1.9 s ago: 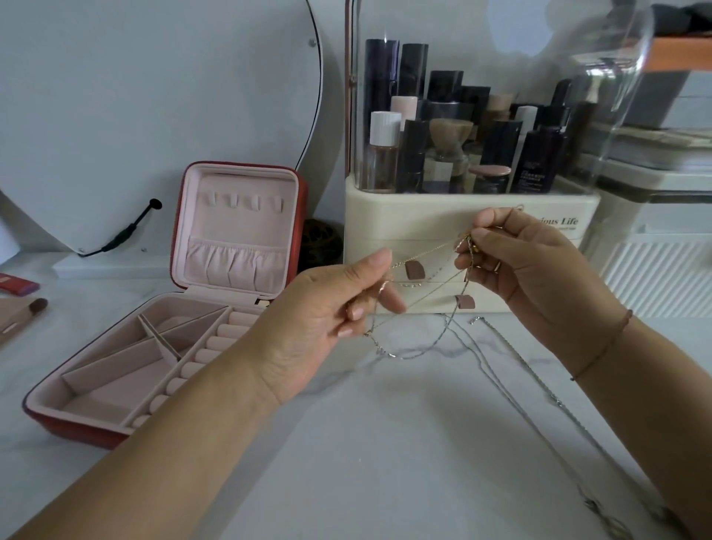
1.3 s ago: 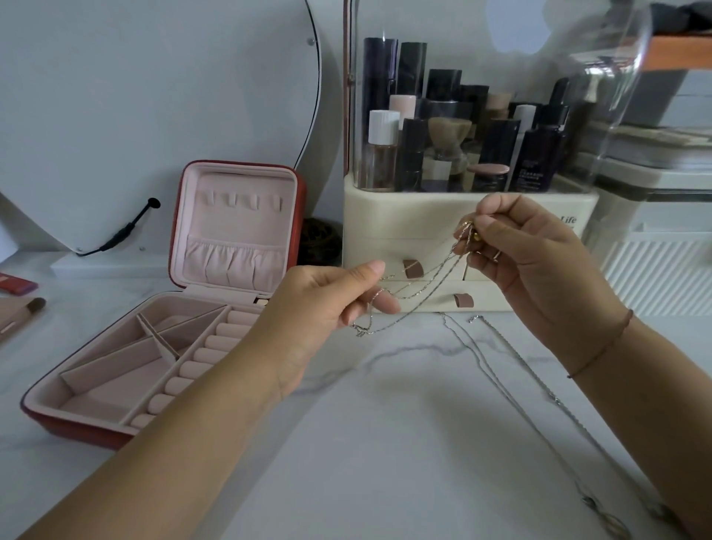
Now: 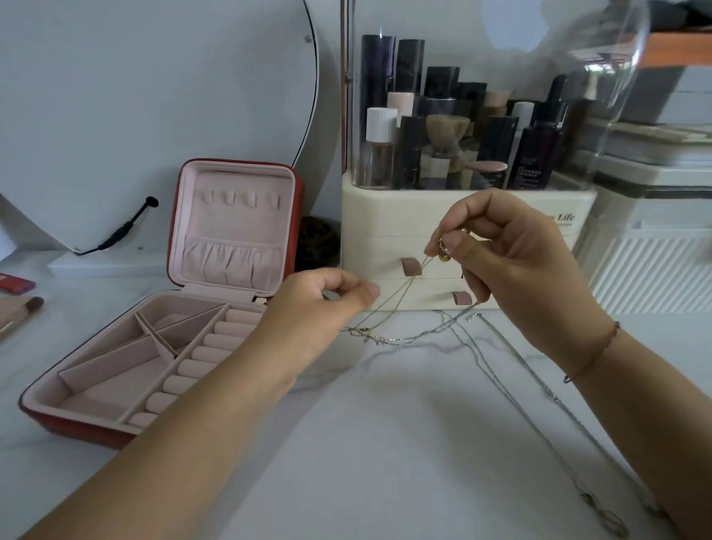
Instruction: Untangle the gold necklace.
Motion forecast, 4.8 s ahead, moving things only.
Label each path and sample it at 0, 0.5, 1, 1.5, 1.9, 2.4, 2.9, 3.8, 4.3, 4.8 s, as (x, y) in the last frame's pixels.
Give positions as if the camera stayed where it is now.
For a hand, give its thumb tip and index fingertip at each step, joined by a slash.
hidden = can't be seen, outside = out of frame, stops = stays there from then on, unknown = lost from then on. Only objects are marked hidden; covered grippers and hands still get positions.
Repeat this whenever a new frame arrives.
tangled gold and silver necklace chains: (403, 310) (420, 337) (392, 343) (398, 338) (400, 339) (402, 342) (396, 339) (392, 350) (390, 353) (390, 346)
left hand: (380, 279)/(376, 289) (397, 282)/(412, 289) (402, 287)/(414, 297) (381, 278)/(394, 292) (399, 289)/(413, 293) (419, 295)/(413, 290) (390, 279)/(398, 288) (402, 297)/(404, 297) (403, 300)/(409, 318) (402, 280)/(398, 304)
right hand: (444, 232)/(446, 232) (417, 263)/(415, 259) (418, 267)/(412, 263) (420, 277)/(410, 262) (408, 282)/(396, 268) (407, 282)/(397, 267) (403, 285)/(392, 268) (402, 288)/(387, 272) (402, 290)/(390, 269) (400, 287)/(391, 274)

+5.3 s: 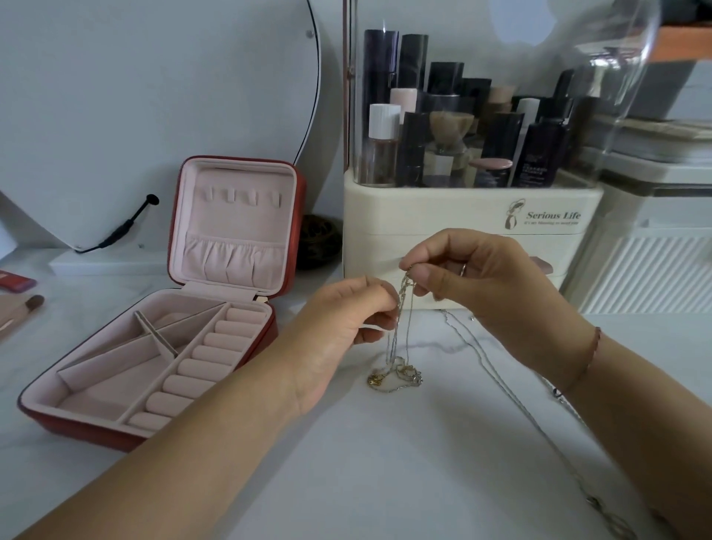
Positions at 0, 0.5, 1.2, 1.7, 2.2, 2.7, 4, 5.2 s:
left hand: (400, 299)/(407, 304) (416, 289)/(422, 286) (413, 287)/(418, 286) (418, 290)/(419, 289) (402, 293)/(407, 298) (417, 294)/(417, 290) (400, 290)/(410, 301) (410, 321)/(418, 319)
right hand: (408, 275)/(402, 270) (410, 276)/(399, 271) (410, 279)/(402, 276) (408, 285)/(397, 282) (405, 291)/(399, 286) (413, 279)/(410, 275) (409, 307)/(399, 285) (426, 299)/(402, 278)

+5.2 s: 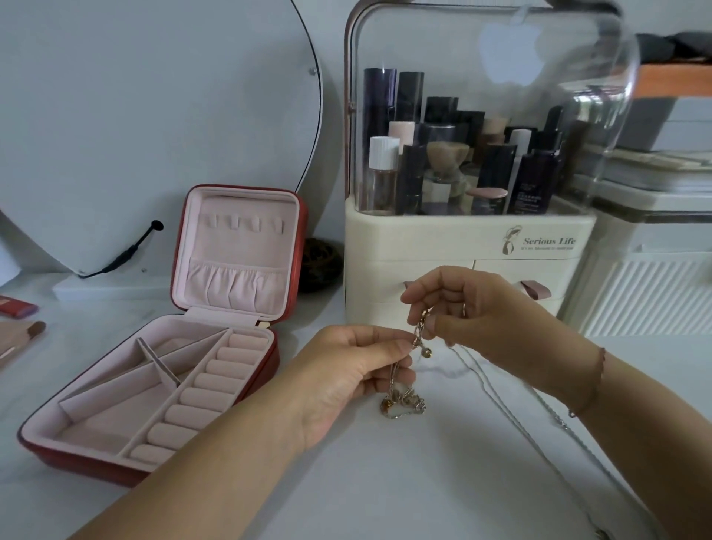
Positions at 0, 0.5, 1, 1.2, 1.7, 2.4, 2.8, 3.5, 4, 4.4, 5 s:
left hand: (412, 347)/(420, 345) (405, 325)/(413, 333) (400, 328)/(409, 331) (402, 323)/(411, 333) (397, 326)/(400, 337) (400, 330)/(401, 334) (398, 334)/(407, 338) (390, 327)/(400, 339) (396, 326)/(405, 330) (400, 329)/(401, 329) (387, 307)/(383, 300)
right hand: (427, 325)/(403, 303) (410, 324)/(397, 319) (407, 343)/(387, 321) (407, 335)/(392, 322) (402, 334)/(400, 325) (403, 339)/(396, 327) (404, 342)/(397, 328) (407, 326)/(400, 313) (405, 327)/(402, 315) (406, 325)/(404, 315) (408, 327)/(405, 323)

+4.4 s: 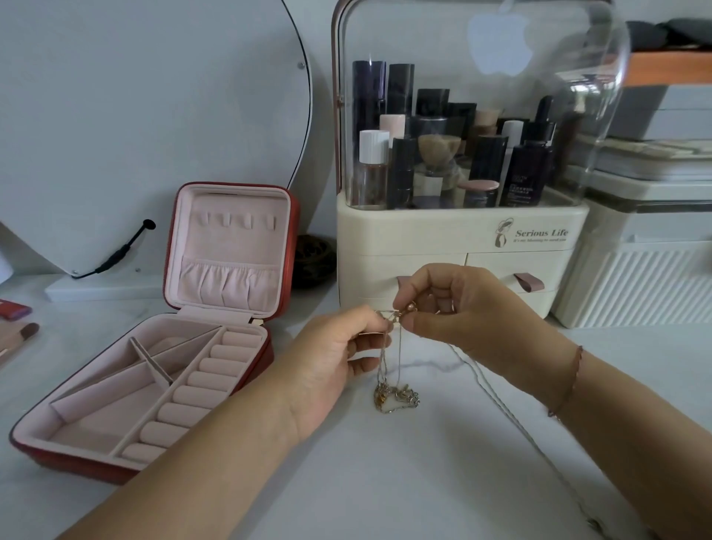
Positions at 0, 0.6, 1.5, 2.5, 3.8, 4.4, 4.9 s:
tangled gold and silver necklace chains: (394, 367) (390, 363) (392, 353) (390, 360) (390, 362) (397, 356) (404, 355)
left hand: (392, 324)/(394, 324) (379, 302)/(375, 295) (407, 335)/(402, 302) (392, 317)/(393, 323) (390, 314)/(393, 336) (371, 295)/(372, 312) (410, 325)/(412, 323)
right hand: (398, 320)/(396, 309) (401, 322)/(397, 318) (408, 306)/(401, 292) (401, 310)/(398, 299) (405, 333)/(386, 321) (403, 308)/(397, 314) (402, 299)/(403, 308)

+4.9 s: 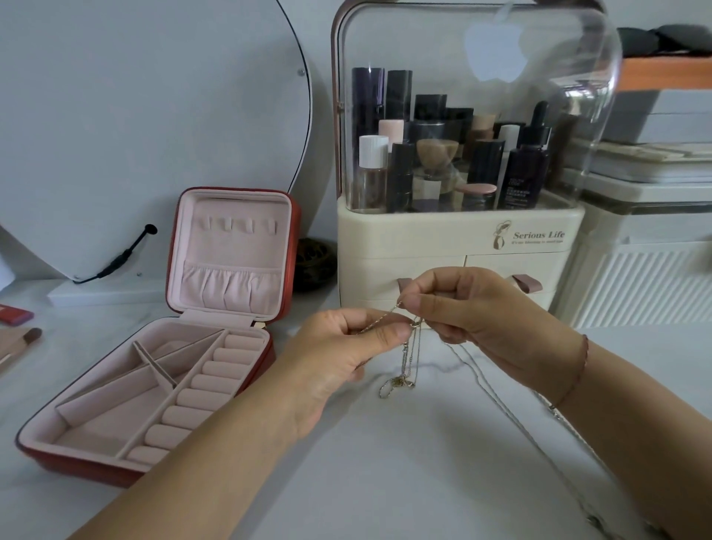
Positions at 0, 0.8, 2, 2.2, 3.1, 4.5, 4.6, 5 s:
tangled gold and silver necklace chains: (405, 356) (402, 361) (392, 335) (399, 336) (369, 312) (406, 352) (406, 352) (399, 354)
left hand: (411, 327)/(413, 325) (410, 321)/(407, 337) (391, 327)/(390, 342) (388, 332)/(388, 345) (307, 249)/(304, 259) (410, 332)/(403, 313) (406, 328)/(405, 308) (388, 301)/(392, 311)
right hand: (403, 301)/(403, 310) (397, 317)/(404, 325) (422, 292)/(417, 293) (422, 274)/(433, 285) (410, 353)/(425, 362) (404, 298)/(402, 313) (401, 300)/(401, 316) (401, 310)/(402, 325)

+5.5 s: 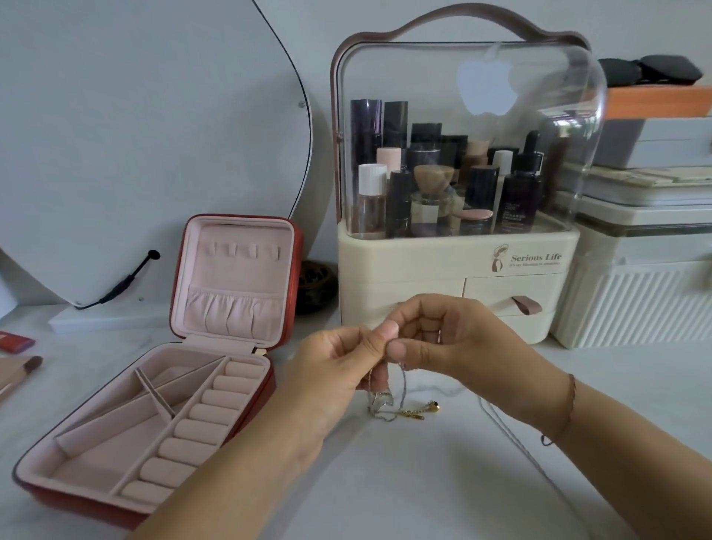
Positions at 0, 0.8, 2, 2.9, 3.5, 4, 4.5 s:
tangled gold and silver necklace chains: (396, 396) (394, 391) (383, 383) (393, 351) (403, 336) (380, 355) (368, 360)
left hand: (398, 324)/(400, 364) (395, 332)/(403, 342) (385, 316)/(389, 342) (334, 301)/(327, 321) (315, 295)/(313, 325) (293, 274)/(299, 303) (306, 287)/(283, 319)
right hand: (388, 355)/(383, 338) (411, 333)/(394, 318) (410, 312)/(408, 310) (455, 272)/(460, 288) (481, 245)/(481, 256) (422, 338)/(432, 354) (416, 372)/(410, 361)

